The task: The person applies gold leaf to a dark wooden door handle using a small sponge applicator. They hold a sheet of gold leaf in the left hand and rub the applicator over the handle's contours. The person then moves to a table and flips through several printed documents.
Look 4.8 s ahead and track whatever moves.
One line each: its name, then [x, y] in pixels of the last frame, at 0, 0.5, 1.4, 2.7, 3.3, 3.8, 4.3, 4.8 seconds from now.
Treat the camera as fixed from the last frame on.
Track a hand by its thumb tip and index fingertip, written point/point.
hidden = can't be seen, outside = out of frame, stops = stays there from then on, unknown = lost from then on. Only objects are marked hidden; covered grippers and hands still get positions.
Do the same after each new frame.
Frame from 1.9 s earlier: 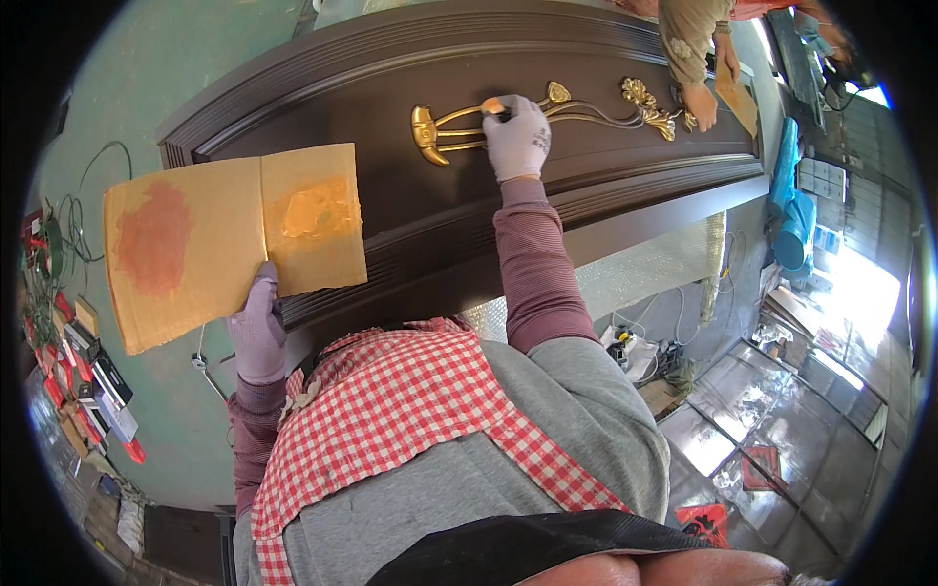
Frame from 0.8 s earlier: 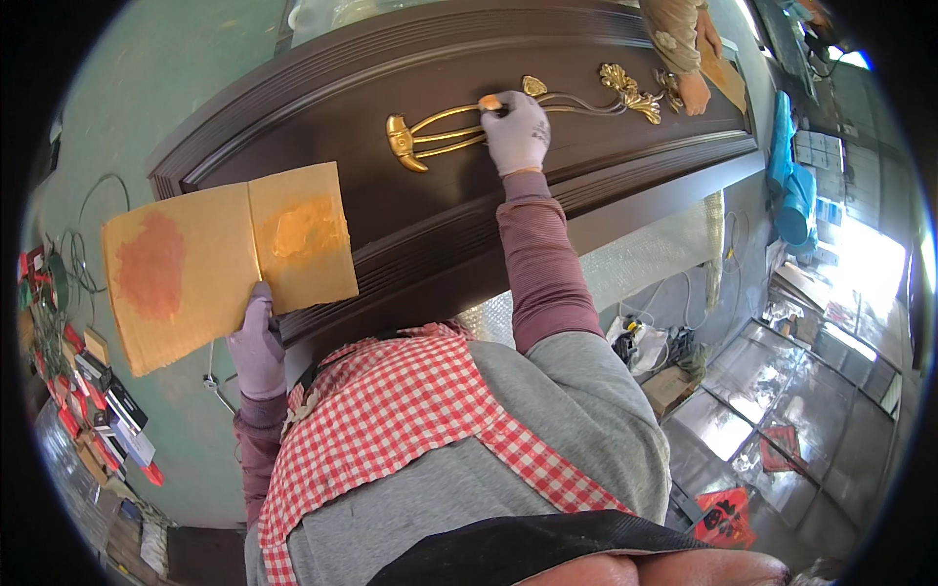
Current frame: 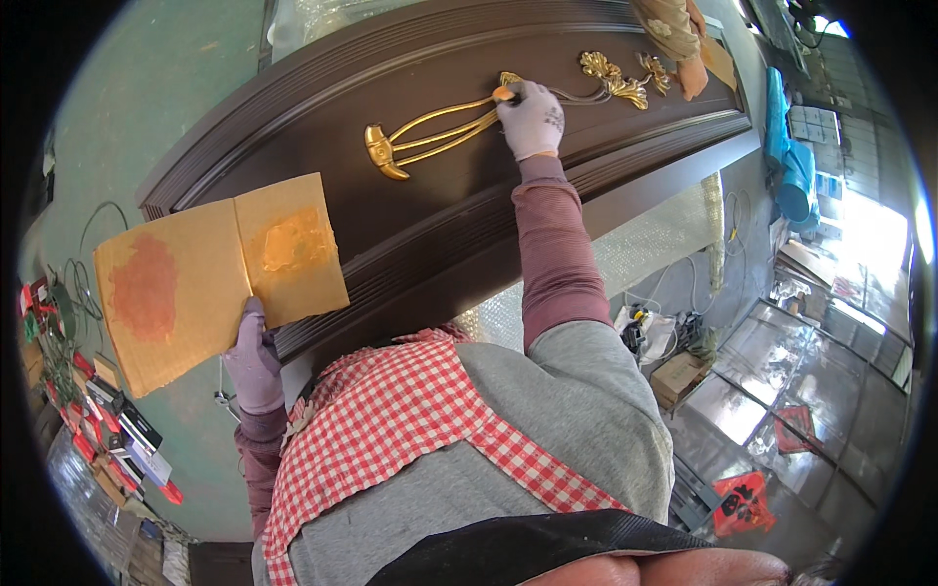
cardboard sheet with gold and red patches: [220, 278] [222, 275] [225, 275] [220, 273] [203, 301] [154, 398] [123, 454] [41, 387]
small sponge applicator: [503, 94] [506, 87] [510, 74] [529, 78] [665, 156] [257, 310] [152, 328] [46, 281]
left hand: [259, 323]/[258, 298] [259, 319]/[261, 299] [256, 322]/[259, 300] [259, 317]/[256, 298] [239, 340]/[236, 318] [182, 420]/[180, 403] [134, 462]/[141, 451] [53, 394]/[53, 382]
right hand: [502, 99]/[509, 93] [507, 94]/[513, 87] [513, 71]/[510, 64] [525, 80]/[530, 73] [656, 165]/[660, 150] [266, 320]/[263, 297] [154, 337]/[152, 317] [49, 290]/[46, 277]

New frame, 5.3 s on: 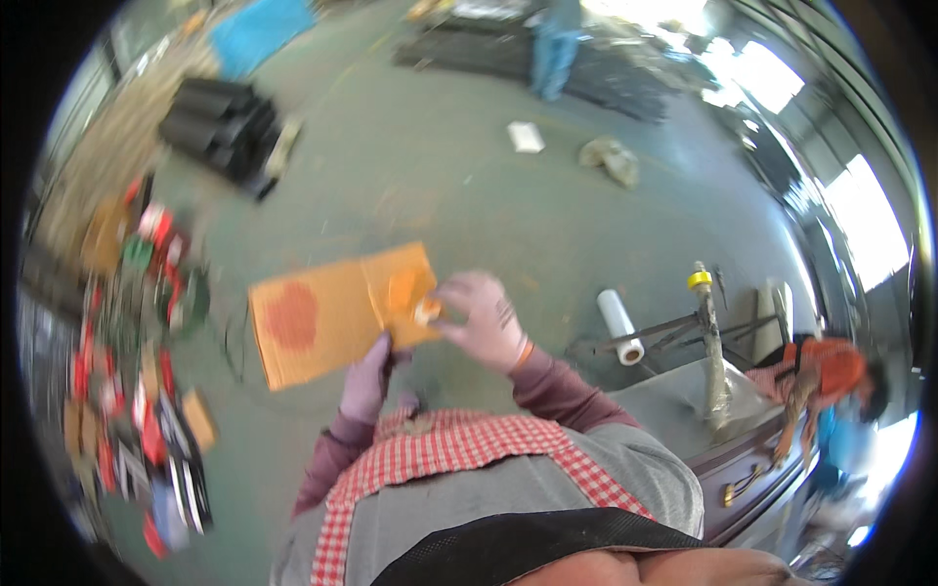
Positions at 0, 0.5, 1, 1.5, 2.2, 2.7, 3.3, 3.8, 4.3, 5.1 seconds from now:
cardboard sheet with gold and red patches: [344, 312] [391, 154] [358, 84] [404, 39] [411, 19] [435, 9] [430, 4] [428, 12] [430, 18] [436, 6]
small sponge applicator: [428, 311] [435, 133] [389, 62] [424, 36] [428, 11] [448, 1] outside [441, 1] [447, 6] [447, 6]
left hand: [380, 338]/[393, 330] [401, 163]/[414, 168] [368, 86]/[376, 91] [410, 42]/[413, 45] [405, 21]/[407, 25] [405, 7]/[407, 11] [408, 8]/[409, 11] [415, 16]/[415, 17] [420, 22]/[419, 24] [426, 11]/[423, 12]
right hand: [437, 322]/[437, 294] [431, 150]/[435, 133] [410, 65]/[413, 55] [443, 38]/[435, 46] [437, 17]/[433, 22] [455, 9]/[452, 13] [450, 4]/[446, 7] [472, 16]/[469, 20] stops

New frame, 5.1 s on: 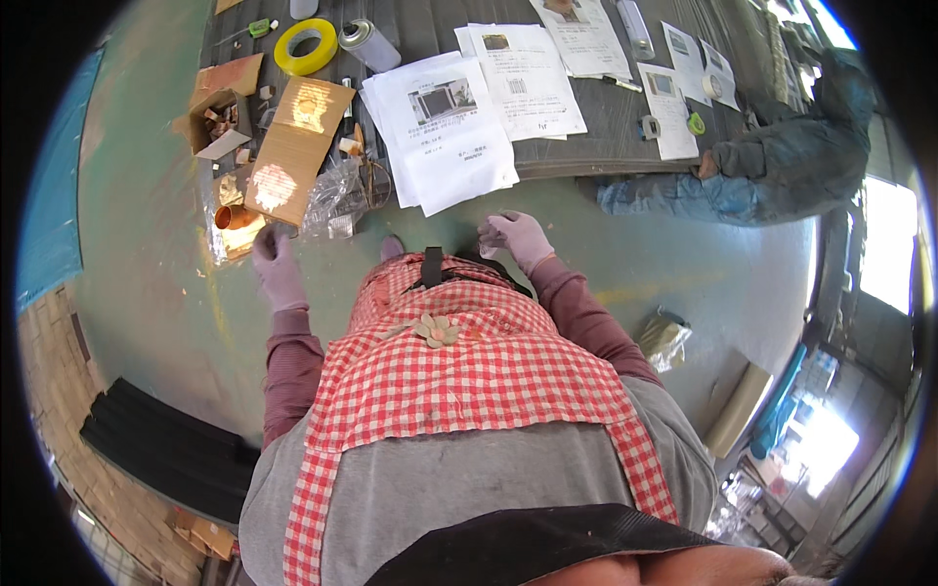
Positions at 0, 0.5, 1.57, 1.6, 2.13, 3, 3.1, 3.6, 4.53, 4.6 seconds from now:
printed pages with gate picture on the cover: [443, 127] [443, 127] [393, 109] [388, 110] [385, 116] [409, 101] [411, 101] [426, 103] [400, 92] [396, 93]
printed page with large dark photo: hidden hidden [445, 134] [445, 134] [445, 134] [445, 134] [445, 134] [468, 151] hidden hidden
left hand: [282, 232]/[273, 226] [451, 187]/[420, 157] [366, 174]/[370, 174] [363, 174]/[367, 175] [361, 174]/[360, 175] [374, 164]/[369, 160] [378, 163]/[373, 160] [421, 172]/[409, 164] [357, 161]/[347, 148] [351, 163]/[340, 150]
right hand: [489, 216]/[482, 220] [524, 194]/[516, 190] [496, 182]/[502, 187] [497, 181]/[503, 186] [505, 174]/[507, 180] [500, 173]/[502, 184] [500, 173]/[502, 184] [494, 159]/[487, 169] [483, 178]/[476, 161] [482, 175]/[476, 162]

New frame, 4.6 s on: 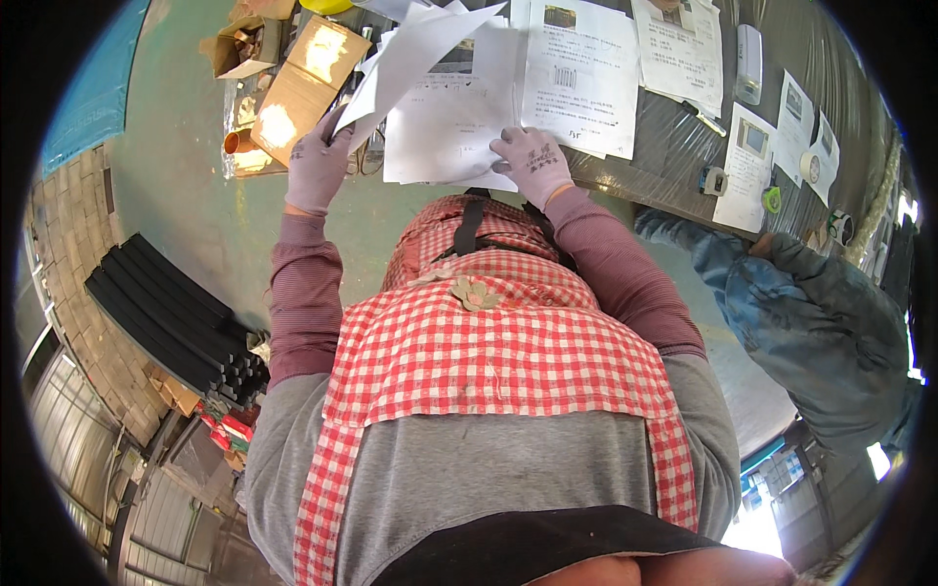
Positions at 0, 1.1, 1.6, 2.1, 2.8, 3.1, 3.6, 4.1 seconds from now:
printed pages with gate picture on the cover: [406, 64] [407, 68] [408, 61] [396, 59] [378, 61] [376, 62] [409, 64] [423, 67]
printed page with small photo and sparse text: [450, 114] [466, 70] hidden hidden hidden hidden hidden hidden
left hand: [347, 128]/[345, 108] [377, 135]/[375, 119] [359, 126]/[353, 123] [353, 127]/[348, 122] [339, 131]/[335, 122] [340, 129]/[335, 121] [371, 139]/[362, 124] [375, 138]/[374, 112]
right hand: [500, 168]/[499, 150] [503, 136]/[504, 114] [509, 157]/[503, 136] [509, 160]/[500, 135] [509, 158]/[500, 132] [509, 158]/[500, 132] [507, 140]/[502, 128] [485, 109]/[493, 84]

